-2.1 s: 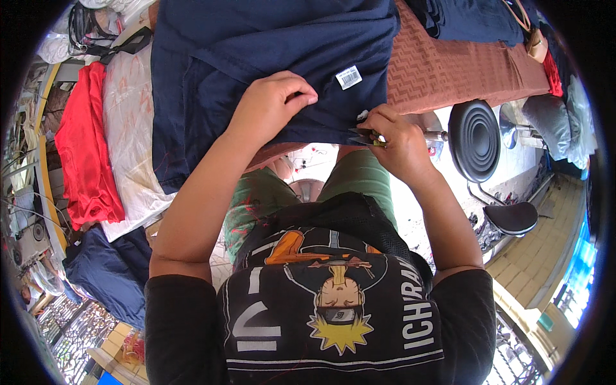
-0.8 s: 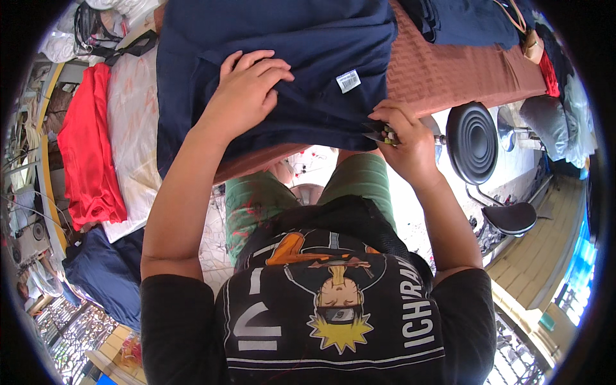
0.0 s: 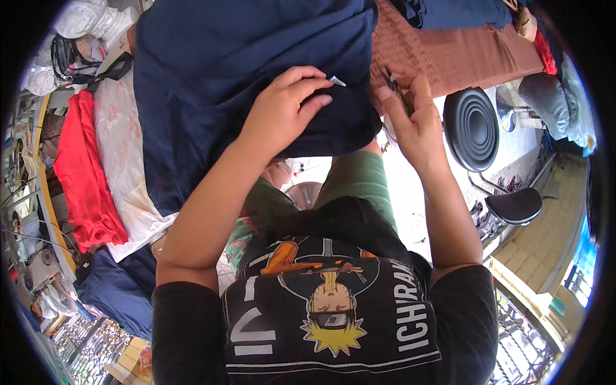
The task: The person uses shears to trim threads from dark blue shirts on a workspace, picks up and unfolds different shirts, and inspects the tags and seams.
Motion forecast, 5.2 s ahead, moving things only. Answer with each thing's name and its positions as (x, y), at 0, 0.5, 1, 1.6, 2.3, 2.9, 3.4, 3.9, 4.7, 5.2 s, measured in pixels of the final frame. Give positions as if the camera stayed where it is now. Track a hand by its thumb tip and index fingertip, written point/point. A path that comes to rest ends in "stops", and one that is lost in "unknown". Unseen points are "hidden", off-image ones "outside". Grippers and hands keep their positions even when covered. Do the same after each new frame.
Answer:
thread snips: (396, 89) (355, 87) (349, 96) (333, 94) (331, 95) (328, 94) (327, 94) (319, 98) (381, 59) (226, 73)
navy garment with white drawstring: (255, 82) (250, 87) (251, 85) (250, 83) (251, 82) (250, 80) (249, 80) (250, 79) (218, 106) (200, 101)
left hand: (325, 102)/(328, 83) (319, 86)/(320, 78) (302, 54)/(307, 57) (296, 53)/(302, 60) (294, 53)/(300, 59) (293, 53)/(299, 59) (293, 54)/(300, 58) (286, 51)/(293, 53) (166, 236)/(173, 228) (166, 188)/(148, 169)
right hand: (378, 94)/(384, 81) (355, 96)/(355, 81) (348, 103)/(346, 88) (336, 100)/(332, 87) (334, 101)/(331, 87) (331, 100)/(329, 89) (332, 100)/(330, 88) (325, 103)/(323, 92) (360, 62)/(358, 42) (206, 97)/(209, 61)

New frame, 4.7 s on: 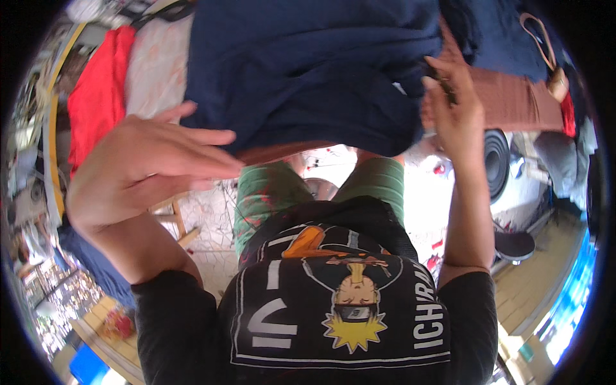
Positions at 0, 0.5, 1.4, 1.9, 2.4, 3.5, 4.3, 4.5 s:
thread snips: (444, 83) (303, 48) (421, 61) (289, 106) (289, 105) (275, 112) (299, 98) (311, 99)
navy garment with white drawstring: (313, 72) (275, 64) (285, 77) (297, 75) (297, 75) (295, 75) (288, 75) (288, 75)
left hand: (212, 188)/(219, 182) (211, 140)/(195, 115) (232, 139)/(227, 120) (261, 133)/(258, 121) (257, 123)/(254, 113) (250, 116)/(251, 111) (235, 173)/(232, 165) (219, 201)/(216, 187)
right hand: (426, 80)/(429, 63) (274, 63)/(288, 31) (387, 58)/(403, 41) (278, 113)/(281, 97) (279, 112)/(282, 96) (276, 119)/(276, 108) (289, 105)/(290, 86) (295, 112)/(299, 89)

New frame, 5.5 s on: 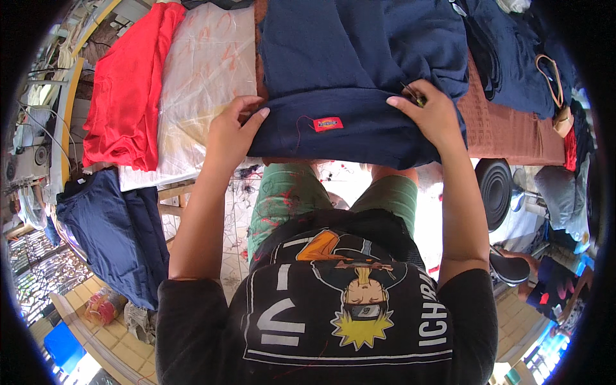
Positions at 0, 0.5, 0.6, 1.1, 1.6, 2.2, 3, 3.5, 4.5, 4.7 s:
thread snips: (413, 94) (334, 113) (335, 114) (330, 118) (328, 119) (340, 118) (340, 125) stops
left hand: (262, 108)/(257, 101) (305, 123)/(306, 110) (304, 120)/(305, 111) (305, 120)/(304, 109) (307, 115)/(305, 108) (320, 136)/(319, 127) (313, 120)/(310, 118) (313, 114)/(312, 116) (306, 136)/(306, 124) (306, 135)/(306, 124)
right hand: (397, 93)/(414, 91) (330, 117)/(331, 107) (331, 118)/(333, 109) (330, 123)/(332, 114) (328, 122)/(330, 114) (336, 121)/(337, 114) (337, 130)/(338, 121) stops

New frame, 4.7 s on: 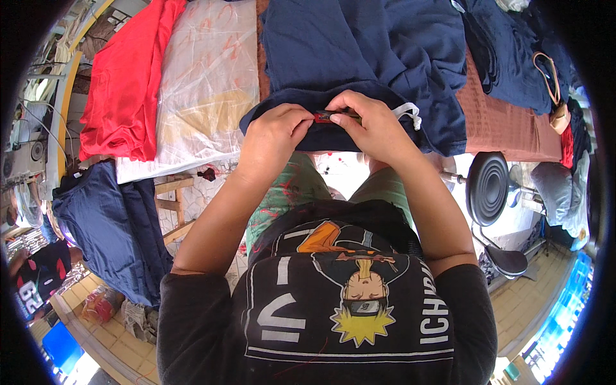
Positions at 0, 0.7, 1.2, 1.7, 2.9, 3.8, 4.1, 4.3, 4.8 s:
thread snips: (337, 115) (345, 112) (432, 83) (490, 47) (433, 130) (416, 128) stops
navy garment with white drawstring: (358, 77) (359, 80) (366, 58) outside (311, 71) (313, 78) (310, 78) (305, 80) (303, 78)
left hand: (307, 125)/(307, 114) (286, 143)/(288, 143) (236, 76)/(226, 64) (170, 34)/(159, 24) (338, 130)/(347, 103) (392, 130)/(394, 120) (392, 125)/(388, 120) (390, 117)/(379, 116) (394, 112)/(384, 116)
right hand: (334, 118)/(335, 109) (341, 118)/(339, 106) (420, 75)/(424, 62) (473, 34)/(469, 36) (420, 129)/(411, 123) (403, 126)/(404, 123) (398, 133)/(400, 122) (398, 132)/(400, 124) (405, 135)/(408, 124)

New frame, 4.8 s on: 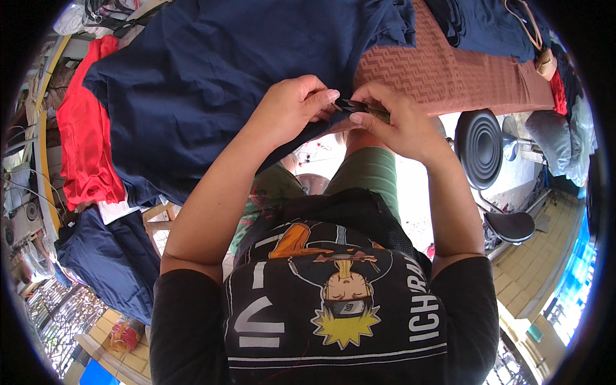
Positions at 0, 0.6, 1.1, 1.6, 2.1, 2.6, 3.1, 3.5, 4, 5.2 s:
thread snips: (362, 108) (371, 116) (366, 113) (365, 118) (359, 125) (417, 99) (362, 120) (363, 116) (360, 90) (317, 118)
navy garment with white drawstring: (227, 87) (229, 85) (232, 83) (232, 87) (233, 90) (231, 98) (231, 95) (229, 106) (215, 95) (220, 95)
left hand: (336, 94)/(330, 100) (314, 148)/(301, 137) (332, 128)/(326, 110) (331, 118)/(326, 115) (336, 122)/(331, 114) (262, 124)/(264, 139) (274, 152)/(268, 142) (209, 223)/(204, 214) (268, 132)/(267, 126) (275, 97)/(283, 108)
right hand: (354, 118)/(358, 103) (372, 126)/(369, 110) (346, 120)/(345, 107) (356, 130)/(356, 107) (360, 132)/(363, 120) (402, 115)/(396, 88) (354, 134)/(340, 112) (351, 126)/(342, 108) (334, 95)/(346, 88) (312, 127)/(312, 108)

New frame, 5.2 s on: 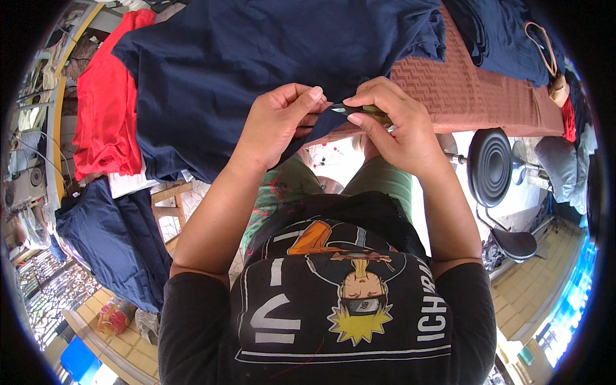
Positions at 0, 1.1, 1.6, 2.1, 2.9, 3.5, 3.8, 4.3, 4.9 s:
thread snips: (358, 111) (357, 115) (360, 115) (361, 114) (363, 113) (378, 91) (389, 99) (424, 114) (461, 135)
navy garment with white drawstring: (265, 77) (265, 77) (264, 77) (264, 76) (267, 74) (244, 99) (244, 99) (244, 99) (268, 52)
left hand: (320, 87)/(323, 100) (323, 90)/(326, 102) (324, 90)/(326, 103) (324, 92)/(327, 103) (328, 92)/(328, 106) (244, 204)/(233, 185) (257, 199)/(256, 193) (260, 188)/(263, 191) (364, 116)/(381, 108)

